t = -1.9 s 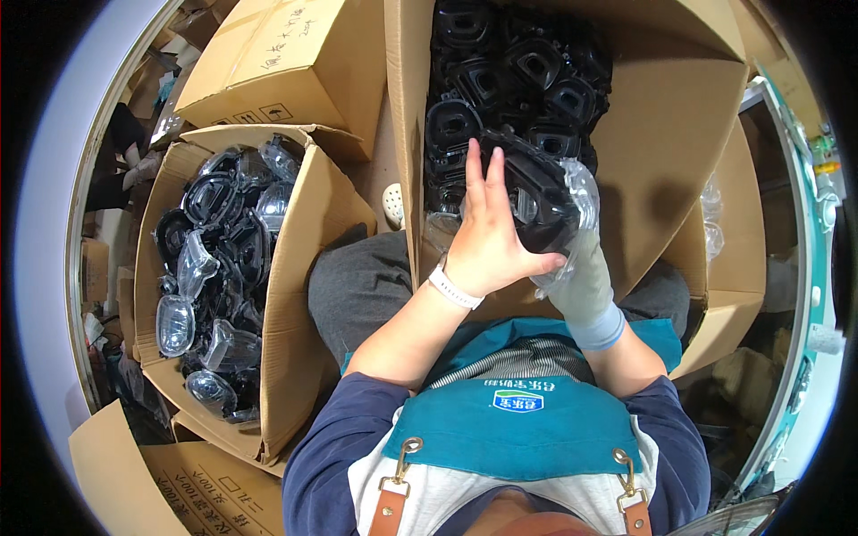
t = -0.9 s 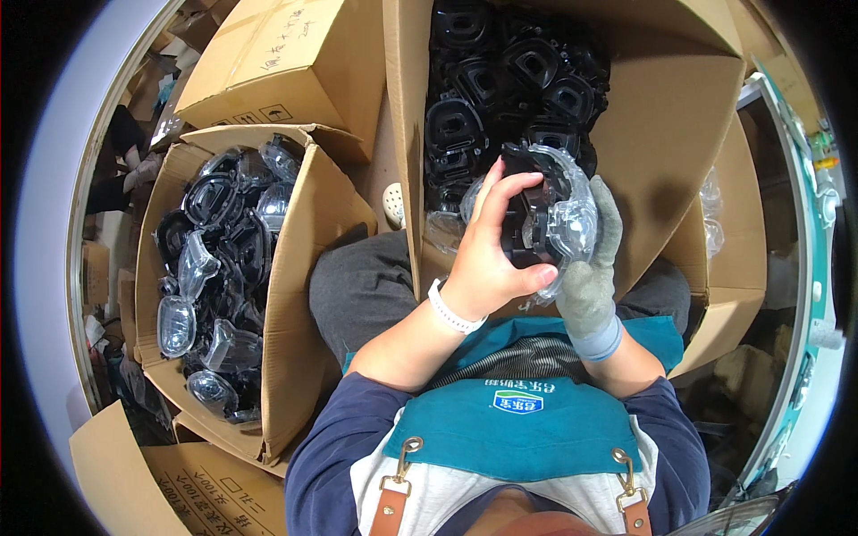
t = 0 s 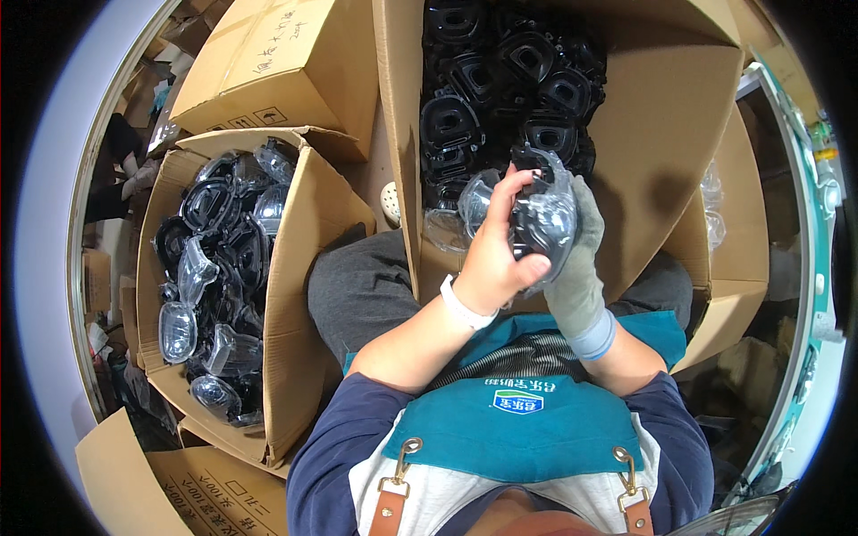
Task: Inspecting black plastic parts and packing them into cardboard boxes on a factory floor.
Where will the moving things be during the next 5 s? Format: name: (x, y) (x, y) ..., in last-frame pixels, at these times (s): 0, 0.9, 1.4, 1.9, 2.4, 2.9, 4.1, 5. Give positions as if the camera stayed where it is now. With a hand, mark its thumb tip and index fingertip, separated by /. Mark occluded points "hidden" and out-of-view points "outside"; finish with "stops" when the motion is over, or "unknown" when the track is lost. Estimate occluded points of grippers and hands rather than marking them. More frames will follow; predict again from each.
black plastic lamp housing: (534, 217) (524, 227) (521, 231) (571, 211) (571, 205) (554, 210) (524, 239) (169, 225)
clear plastic lamp cover: (551, 222) (523, 246) (521, 233) (584, 209) (581, 203) (554, 208) (521, 244) (157, 222)
left hand: (548, 268)/(529, 175) (451, 246)/(478, 200) (442, 214)/(482, 195) (526, 259)/(539, 238) (534, 250)/(533, 238) (541, 239)/(507, 164) (524, 286)/(513, 234) (150, 242)/(155, 213)
right hand: (551, 224)/(561, 179) (571, 243)/(581, 199) (553, 227)/(566, 206) (631, 172)/(598, 159) (630, 175)/(602, 161) (600, 178)/(592, 177) (567, 257)/(566, 262) (566, 243)/(598, 217)

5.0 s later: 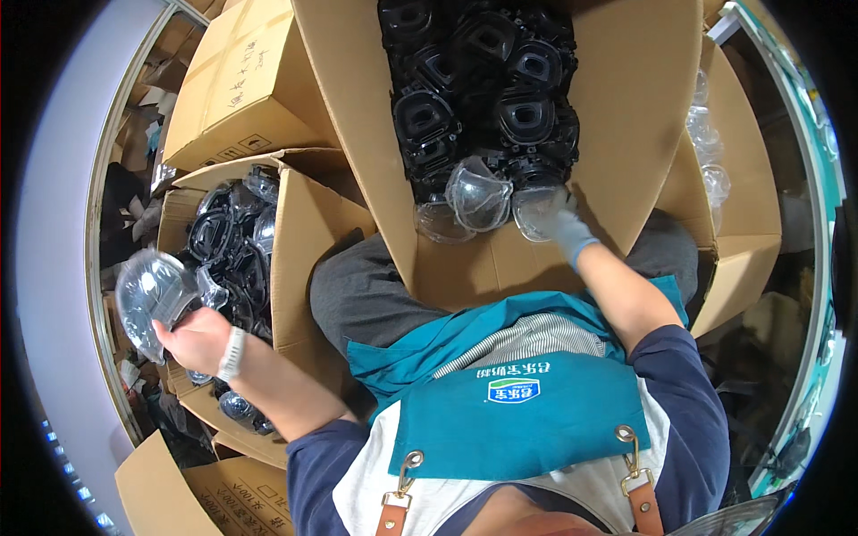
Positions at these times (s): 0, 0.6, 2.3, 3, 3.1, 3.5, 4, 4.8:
black plastic lamp housing: (161, 303) (171, 328) stops
clear plastic lamp cover: (150, 303) (171, 333) stops
black plastic lamp housing: (424, 118) (424, 118) (483, 204) (463, 208) (478, 226) (506, 189) (478, 218) (521, 177)
clear plastic lamp cover: (539, 212) (506, 209) (496, 203) (468, 217) (474, 234) (504, 207) (473, 236) (524, 176)
left hand: (148, 322)/(146, 296) (420, 213)/(413, 192) (509, 254)/(466, 163) (452, 268)/(447, 166) (444, 299)/(468, 169) (447, 245)/(450, 187) (388, 238)/(427, 212) (473, 240)/(481, 228)
right hand: (540, 214)/(565, 181) (498, 220)/(522, 186) (473, 256)/(504, 154) (493, 191)/(475, 161) (507, 171)/(498, 135) (540, 185)/(530, 136) (536, 190)/(519, 201) (572, 129)/(526, 123)

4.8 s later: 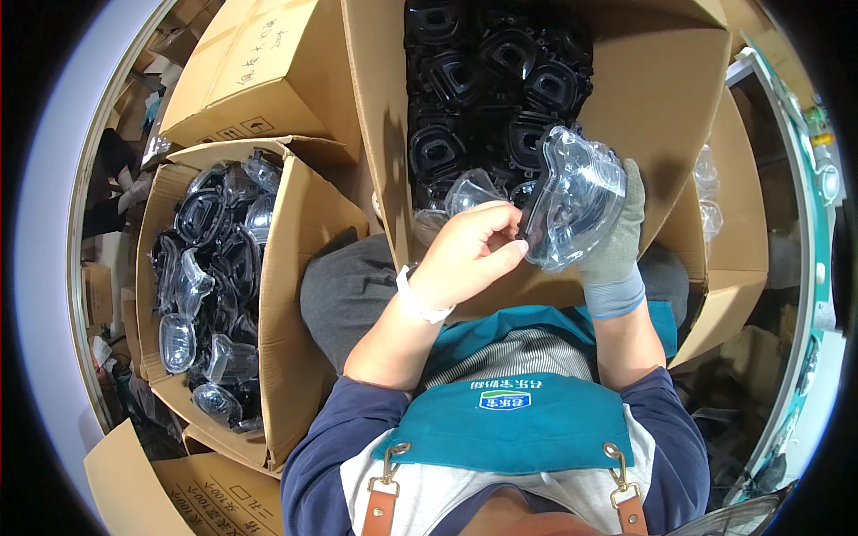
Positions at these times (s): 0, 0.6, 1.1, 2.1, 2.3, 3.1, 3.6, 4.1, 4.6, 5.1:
black plastic lamp housing: (563, 198) (553, 197) (539, 232) (533, 249) (524, 249) (526, 246) (558, 189) (550, 221) (539, 250) (551, 250)
clear plastic lamp cover: (576, 198) (563, 194) (542, 235) (530, 254) (520, 259) (526, 246) (576, 187) (558, 249) (536, 266) (547, 266)
left hand: (513, 249)/(522, 238) (549, 237)/(512, 221) (538, 273)/(524, 219) (525, 294)/(512, 225) (504, 294)/(492, 217) (522, 267)/(502, 223) (544, 259)/(544, 238) (513, 270)/(508, 245) (518, 280)/(512, 252) (529, 285)/(526, 261)
right hand: (629, 165)/(589, 148) (612, 166)/(580, 154) (537, 236)/(549, 216) (543, 295)/(575, 259) (544, 307)/(570, 259) (564, 296)/(584, 173) (629, 183)/(584, 159) (603, 234)/(645, 175) (545, 267)/(571, 257) (549, 269)/(577, 244)

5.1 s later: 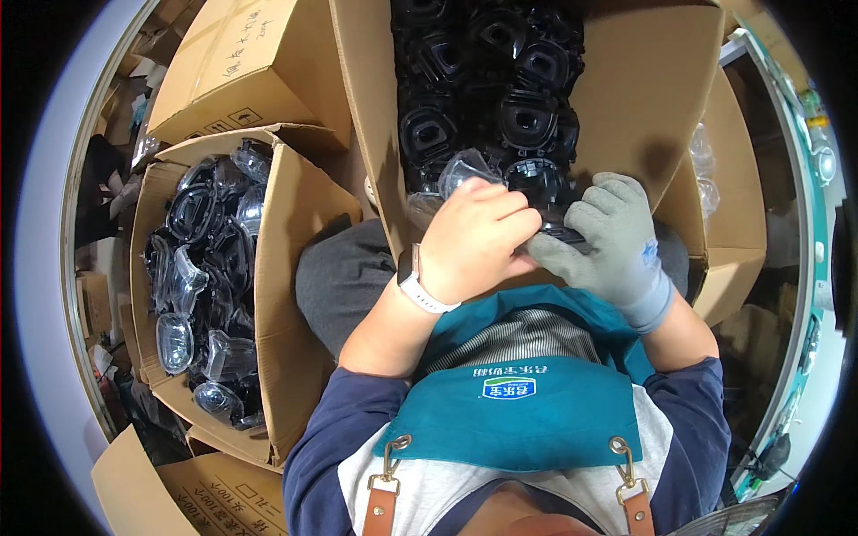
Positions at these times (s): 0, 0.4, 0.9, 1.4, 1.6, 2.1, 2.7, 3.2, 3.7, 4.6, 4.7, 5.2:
black plastic lamp housing: (550, 225) (517, 330) (510, 340) (518, 261) (515, 269) (504, 252) (445, 236) (403, 230) (205, 290) (143, 330) stops
clear plastic lamp cover: (547, 241) (518, 341) (513, 354) (525, 293) (531, 288) (512, 285) (466, 266) (398, 255) (202, 314) hidden hidden hidden
clear plastic lamp cover: (541, 206) (541, 206) (541, 206) (541, 206) (541, 206) (541, 206) (541, 206) (528, 207) (536, 212) (531, 218) (532, 207) (638, 97)
left hand: (529, 262)/(525, 236) (507, 373)/(498, 355) (506, 370)/(495, 343) (469, 296)/(465, 265) (497, 308)/(516, 264) (497, 296)/(471, 270) (396, 230)/(411, 225) (407, 222)/(427, 231) (177, 317)/(187, 289) (231, 303)/(216, 287) (369, 267)/(347, 224) (523, 108)/(523, 108)
right hand: (548, 244)/(577, 218) (523, 362)/(542, 338) (522, 348)/(548, 330) (549, 301)/(566, 251) (527, 311)/(543, 252) (532, 273)/(550, 202) (527, 192)/(560, 162) (520, 228)/(536, 193) (528, 219)/(538, 180) (515, 205)/(510, 196) (538, 196)/(521, 180) (630, 124)/(599, 89)

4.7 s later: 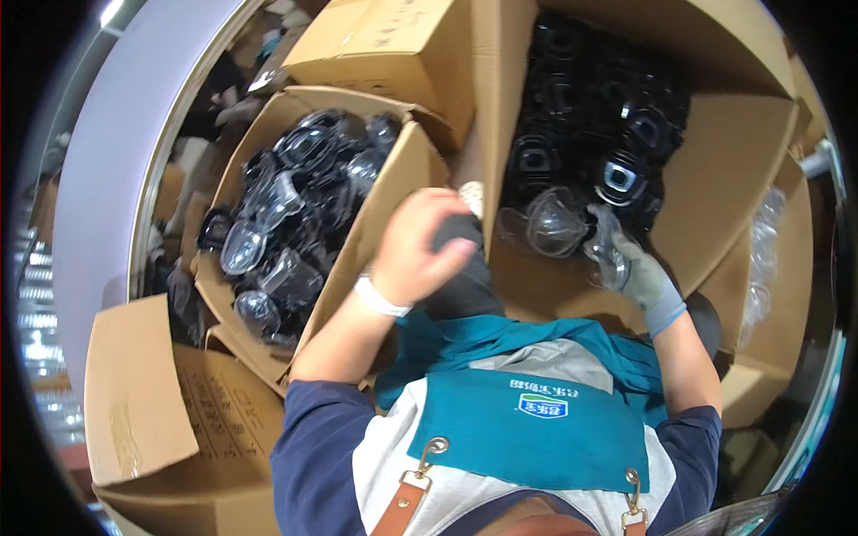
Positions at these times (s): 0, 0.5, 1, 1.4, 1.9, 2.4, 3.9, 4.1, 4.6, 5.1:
black plastic lamp housing: hidden hidden (608, 157) (618, 182) (591, 203) (597, 189) (620, 199) (615, 203) (634, 213) (606, 218)
clear plastic lamp cover: (606, 248) (743, 150) (767, 154) (729, 165) (677, 159) (686, 147) (673, 172) (680, 164) (699, 171) (660, 188)
left hand: (465, 240)/(460, 202) (626, 167)/(627, 168) (621, 180)/(599, 158) (625, 204)/(620, 166) (588, 220)/(596, 166) (602, 203)/(589, 162) (589, 195)/(588, 169) (589, 197)/(587, 171) (613, 213)/(596, 165) (608, 246)/(595, 207)
right hand: (614, 247)/(606, 230) (707, 209)/(692, 171) (688, 184)/(699, 182) (639, 207)/(658, 183) (616, 249)/(639, 190) (620, 240)/(653, 187) (634, 233)/(650, 207) (671, 217)/(655, 205) (664, 213)/(657, 210) (650, 227)/(641, 236)

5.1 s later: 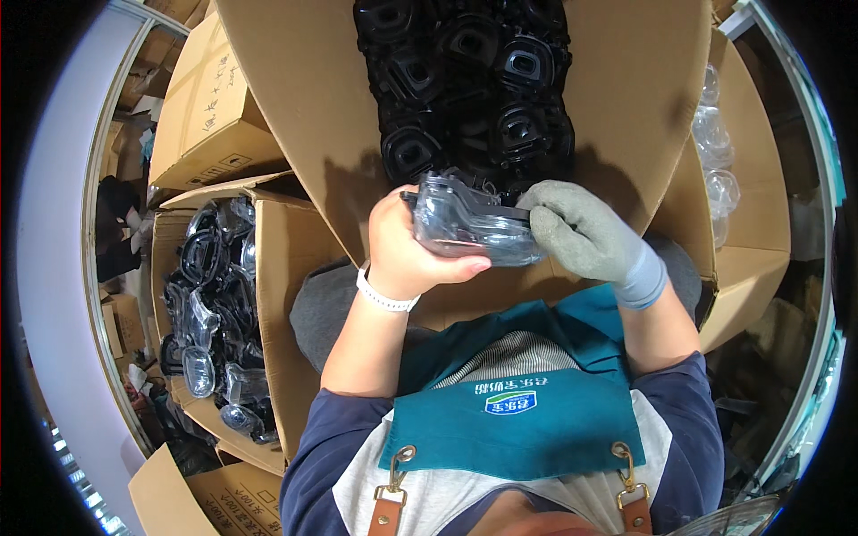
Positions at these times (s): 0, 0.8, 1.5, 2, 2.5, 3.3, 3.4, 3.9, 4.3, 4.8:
black plastic lamp housing: (476, 222) (473, 236) (496, 216) (455, 232) (179, 280) (165, 287) stops
clear plastic lamp cover: (473, 230) (471, 242) (485, 215) (424, 235) (173, 277) hidden hidden hidden hidden hidden
clear plastic lamp cover: (460, 202) (460, 202) (460, 202) (460, 202) (460, 202) (459, 220) (464, 215) (488, 214) (481, 236) (481, 236)
left hand: (486, 263)/(459, 213) (480, 279)/(455, 207) (423, 182)/(467, 174) (419, 216)/(460, 220) (163, 320)/(164, 288) (444, 253)/(432, 227) (464, 239)/(449, 218) (492, 231)/(469, 205) (541, 261)/(532, 236) (486, 239)/(481, 245)
right hand: (534, 213)/(530, 224) (525, 249)/(525, 253) (625, 169)/(568, 143) (686, 186)/(689, 139) (660, 116)/(666, 102) (657, 183)/(664, 170) (658, 177)/(665, 166) (663, 177)/(683, 152) (639, 269)/(694, 234) (514, 181)/(543, 118)

